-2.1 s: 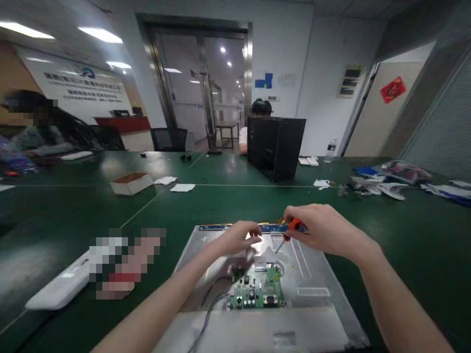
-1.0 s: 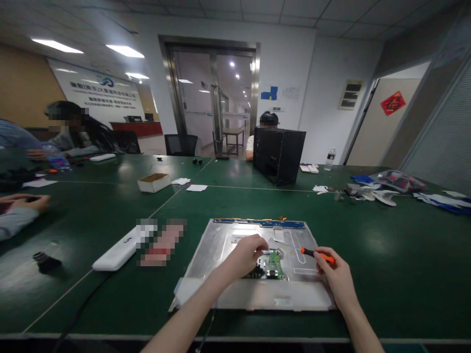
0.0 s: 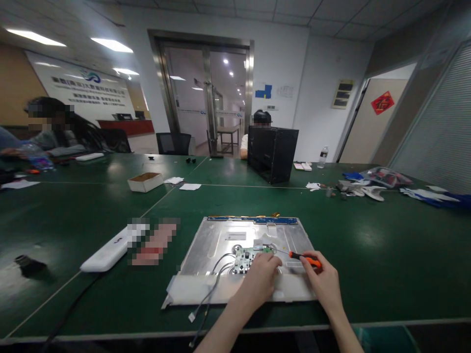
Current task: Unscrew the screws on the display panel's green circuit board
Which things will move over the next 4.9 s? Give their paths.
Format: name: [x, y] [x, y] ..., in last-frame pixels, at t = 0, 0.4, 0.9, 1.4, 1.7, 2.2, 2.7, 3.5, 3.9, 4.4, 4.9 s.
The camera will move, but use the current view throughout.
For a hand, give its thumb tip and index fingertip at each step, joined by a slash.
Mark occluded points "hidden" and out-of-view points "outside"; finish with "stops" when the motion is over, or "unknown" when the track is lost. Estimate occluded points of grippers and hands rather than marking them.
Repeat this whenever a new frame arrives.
orange and black screwdriver: [299, 257] [299, 257] [303, 246] [288, 239] [290, 240] [290, 241] [288, 244] [283, 242] stops
left hand: [271, 272]/[282, 271] [268, 279]/[277, 272] [272, 291]/[277, 281] [272, 291]/[277, 276] [271, 291]/[277, 277] [271, 292]/[277, 276] [271, 291]/[277, 276] [269, 285]/[274, 282] [272, 272]/[275, 272] stops
right hand: [301, 257]/[302, 258] [302, 257]/[302, 257] [307, 235]/[309, 238] [289, 221]/[292, 230] [292, 223]/[294, 229] [290, 223]/[292, 231] [287, 228]/[289, 234] [280, 239]/[279, 224] [277, 238]/[278, 223] [277, 240]/[278, 225] [279, 244]/[276, 228]

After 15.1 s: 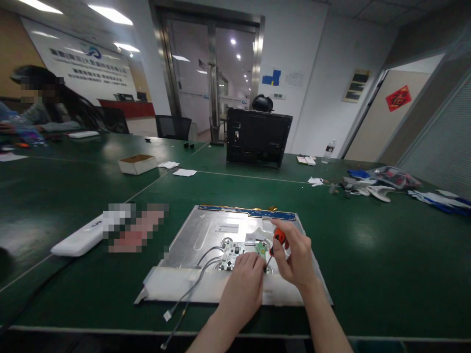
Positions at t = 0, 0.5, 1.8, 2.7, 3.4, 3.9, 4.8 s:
right hand: [275, 242]/[270, 225] [266, 241]/[267, 230] [267, 241]/[266, 228] [266, 238]/[267, 228] [268, 237]/[269, 226] [271, 239]/[270, 227] [272, 241]/[272, 229]

